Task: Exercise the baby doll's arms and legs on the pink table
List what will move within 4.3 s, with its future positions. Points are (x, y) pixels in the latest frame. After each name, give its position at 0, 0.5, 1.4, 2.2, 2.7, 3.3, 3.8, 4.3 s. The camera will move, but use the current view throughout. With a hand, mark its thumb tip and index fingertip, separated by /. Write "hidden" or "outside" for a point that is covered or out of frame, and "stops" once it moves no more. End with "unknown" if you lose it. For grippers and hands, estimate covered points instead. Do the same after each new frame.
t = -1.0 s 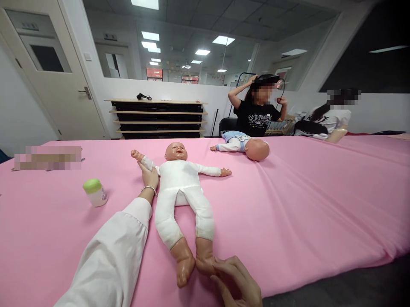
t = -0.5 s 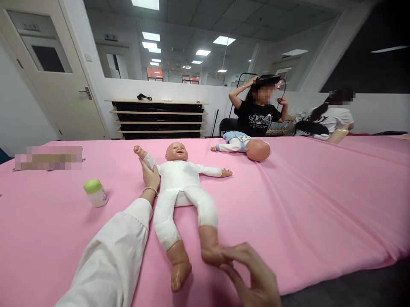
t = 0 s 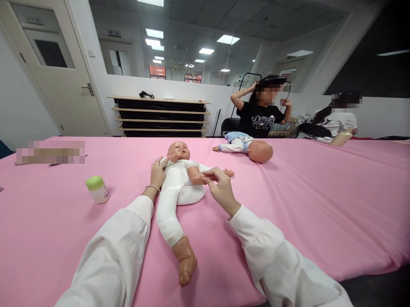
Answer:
left hand: (162, 168)/(168, 156) (160, 165)/(152, 152) (158, 166)/(143, 158) (164, 169)/(172, 160) (157, 168)/(144, 154) (155, 169)/(133, 161) (162, 168)/(165, 155) (164, 169)/(169, 156)
right hand: (204, 176)/(203, 176) (221, 199)/(221, 199) (212, 280)/(210, 278) (199, 170)/(198, 170) (230, 236)/(230, 227) (228, 279)/(226, 266) (220, 198)/(216, 193) (204, 185)/(200, 183)

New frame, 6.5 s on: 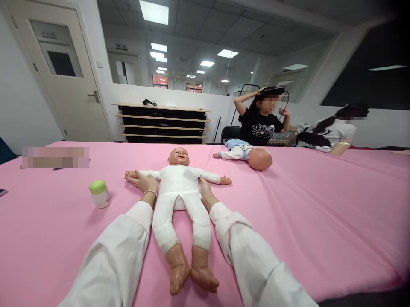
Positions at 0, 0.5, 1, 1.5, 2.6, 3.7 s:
left hand: (149, 176)/(137, 168) (152, 175)/(150, 166) (157, 177)/(161, 170) (158, 179)/(163, 171) (158, 183)/(163, 176) (159, 182)/(163, 177)

